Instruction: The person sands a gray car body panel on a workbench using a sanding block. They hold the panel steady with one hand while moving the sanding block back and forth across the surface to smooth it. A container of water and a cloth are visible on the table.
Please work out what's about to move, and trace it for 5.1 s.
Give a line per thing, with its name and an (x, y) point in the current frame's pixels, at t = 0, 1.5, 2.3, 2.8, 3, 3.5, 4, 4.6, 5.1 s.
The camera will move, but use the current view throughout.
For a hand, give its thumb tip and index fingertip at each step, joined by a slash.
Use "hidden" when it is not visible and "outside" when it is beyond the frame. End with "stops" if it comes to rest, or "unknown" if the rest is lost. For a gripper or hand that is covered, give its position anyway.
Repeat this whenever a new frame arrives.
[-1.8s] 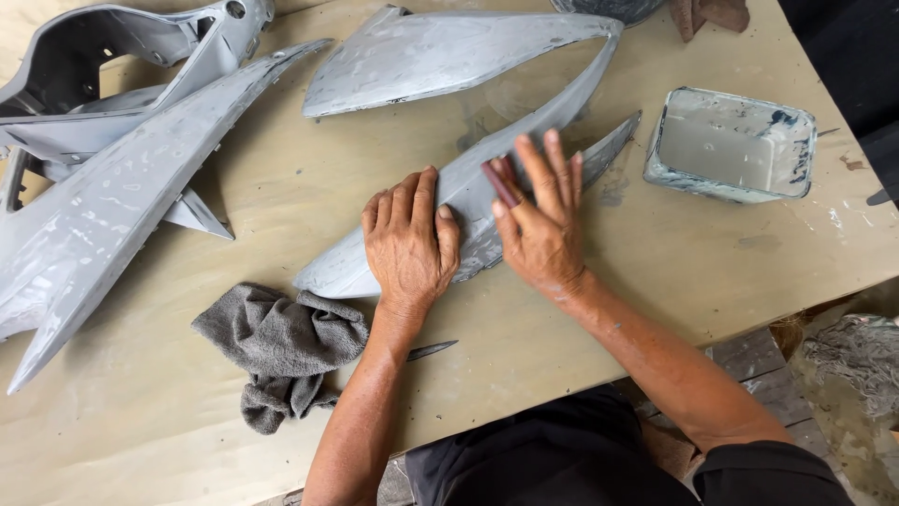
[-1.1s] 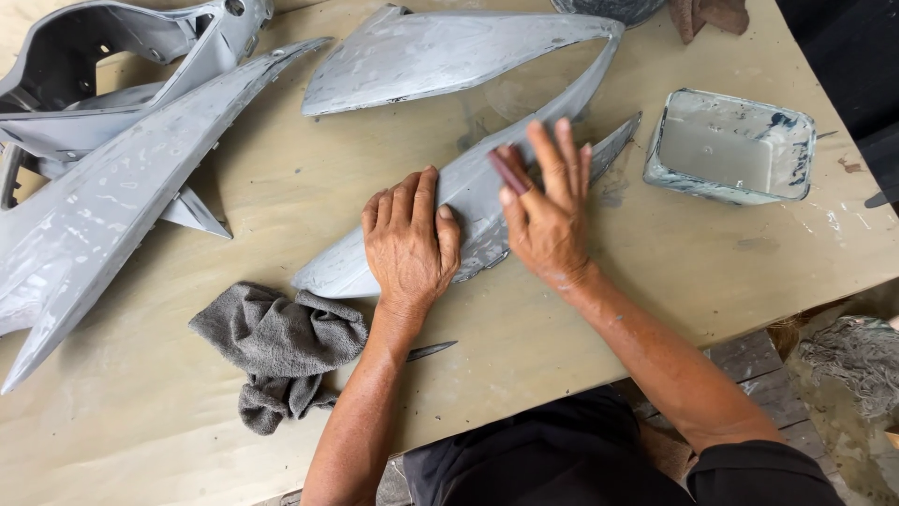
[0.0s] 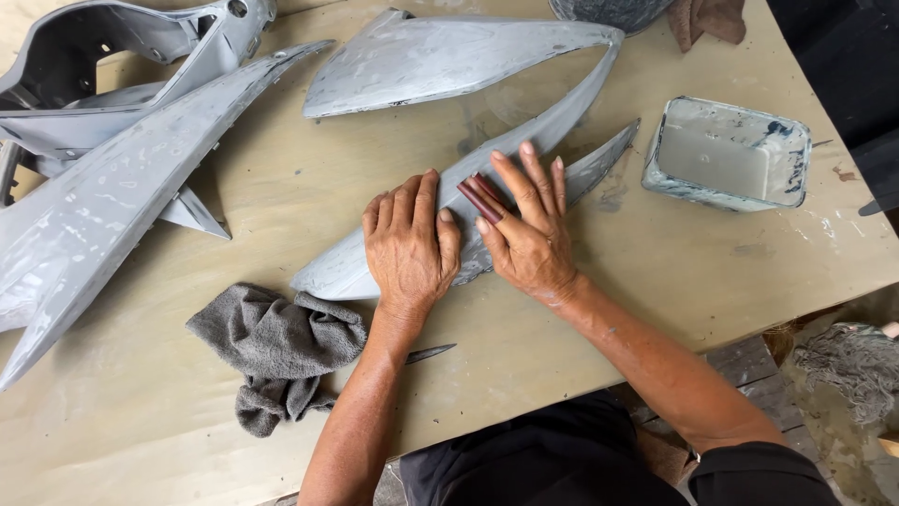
folded maroon sandpaper: (483, 198) (512, 208) (502, 231) (513, 216) (511, 221) (509, 217) (525, 190) (517, 208) (517, 192)
right hand: (481, 217)/(469, 183) (512, 223)/(502, 192) (503, 247)/(493, 219) (514, 230)/(507, 203) (512, 235)/(504, 205) (510, 230)/(502, 199) (519, 206)/(516, 167) (514, 226)/(508, 190) (517, 206)/(511, 171)

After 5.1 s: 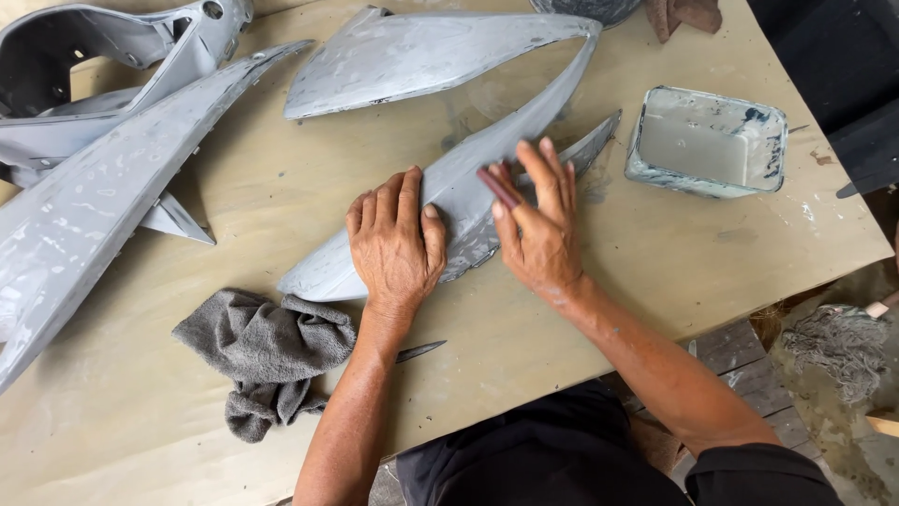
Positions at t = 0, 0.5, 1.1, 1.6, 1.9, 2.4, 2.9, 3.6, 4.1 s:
folded maroon sandpaper: (499, 186) (504, 169) (480, 209) (483, 196) (479, 207) (506, 175) (585, 145) (702, 141) (724, 136)
left hand: (430, 207)/(419, 168) (430, 206)/(419, 167) (430, 204)/(419, 165) (430, 205)/(417, 168) (429, 204)/(417, 165) (435, 203)/(422, 165) (472, 203)/(428, 169) (696, 228)/(681, 176) (686, 186)/(683, 168)
right hand: (499, 200)/(491, 165) (501, 186)/(494, 147) (479, 225)/(469, 190) (488, 206)/(475, 173) (479, 223)/(468, 188) (506, 189)/(495, 152) (585, 164)/(570, 138) (702, 162)/(703, 154) (725, 148)/(737, 152)

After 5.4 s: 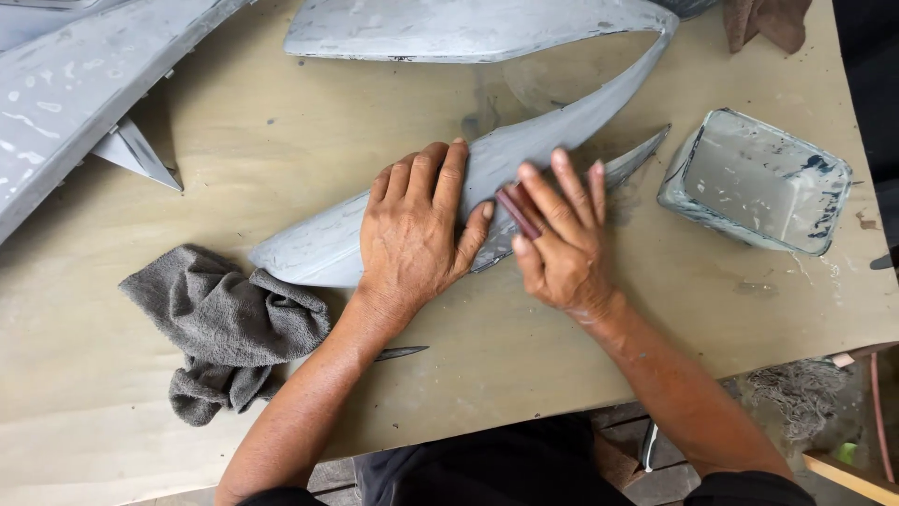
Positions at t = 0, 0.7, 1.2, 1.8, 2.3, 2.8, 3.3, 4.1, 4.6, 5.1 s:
folded maroon sandpaper: (518, 211) (513, 210) (555, 168) (522, 175) (586, 115) (583, 104) (532, 161) (536, 189) (563, 161) (546, 180)
right hand: (519, 232)/(511, 185) (508, 229)/(499, 186) (551, 192)/(547, 141) (520, 193)/(511, 154) (585, 135)/(574, 124) (582, 116)/(575, 125) (524, 184)/(521, 157) (525, 209)/(527, 162) (554, 184)/(560, 136) (539, 200)/(541, 158)

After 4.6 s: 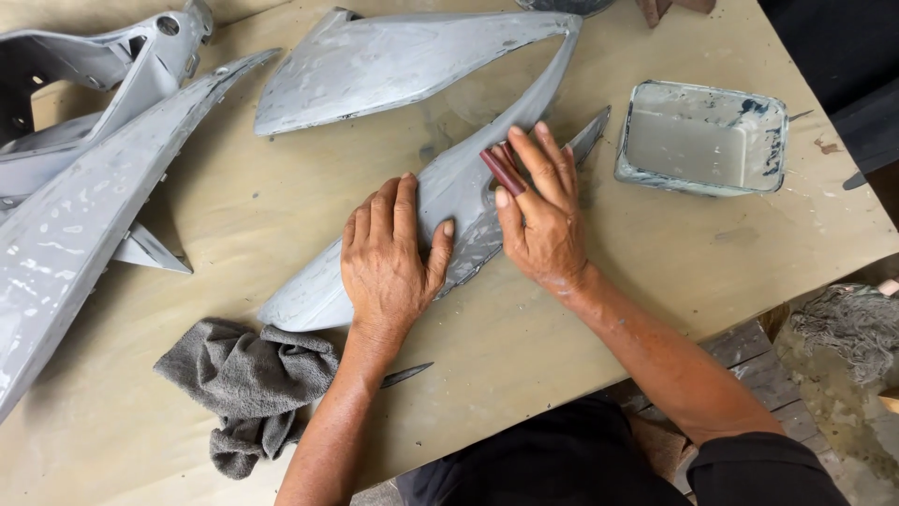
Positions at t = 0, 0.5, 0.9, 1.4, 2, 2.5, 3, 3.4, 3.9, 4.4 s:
folded maroon sandpaper: (503, 169) (496, 189) (484, 197) (500, 171) (487, 177) (458, 209) (483, 167) (479, 157) (483, 142) (462, 163)
left hand: (451, 219)/(411, 176) (449, 221)/(411, 178) (449, 220)/(411, 177) (448, 219)/(414, 176) (433, 216)/(414, 174) stops
right hand: (500, 191)/(494, 147) (493, 209)/(486, 170) (484, 214)/(474, 180) (498, 189)/(489, 150) (486, 196)/(475, 160) (462, 224)/(448, 189) (485, 180)/(477, 152) (479, 170)/(476, 154) (483, 154)/(480, 152) (461, 172)/(460, 165)

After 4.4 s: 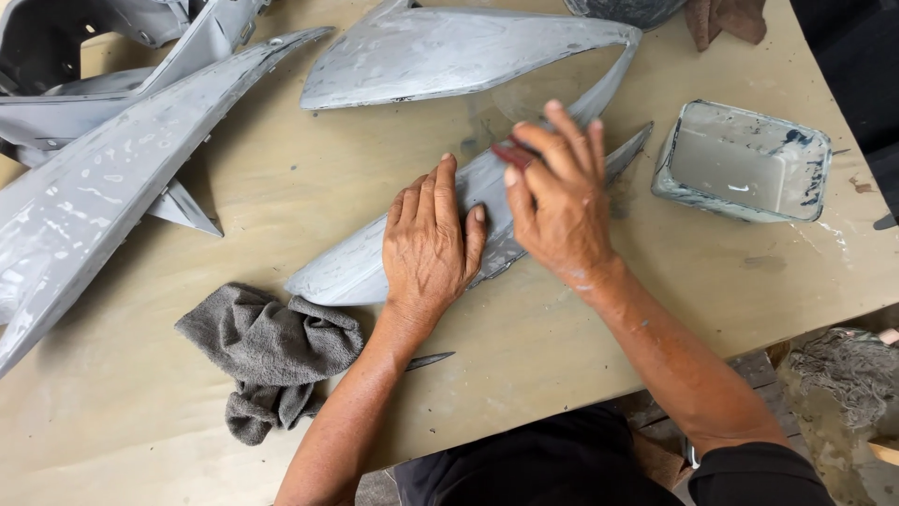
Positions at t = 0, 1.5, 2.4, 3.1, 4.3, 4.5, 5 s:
folded maroon sandpaper: (514, 156) (538, 178) (548, 208) (558, 204) (545, 212) stops
left hand: (478, 208)/(447, 156) (491, 210)/(474, 163) (494, 211)/(474, 166) (491, 210)/(472, 163) (509, 213)/(471, 167) stops
right hand: (513, 165)/(510, 158) (533, 197)/(528, 160) (544, 225)/(537, 196) (555, 218)/(548, 196) (537, 224)/(533, 197) (536, 226)/(531, 202) (537, 226)/(532, 205)

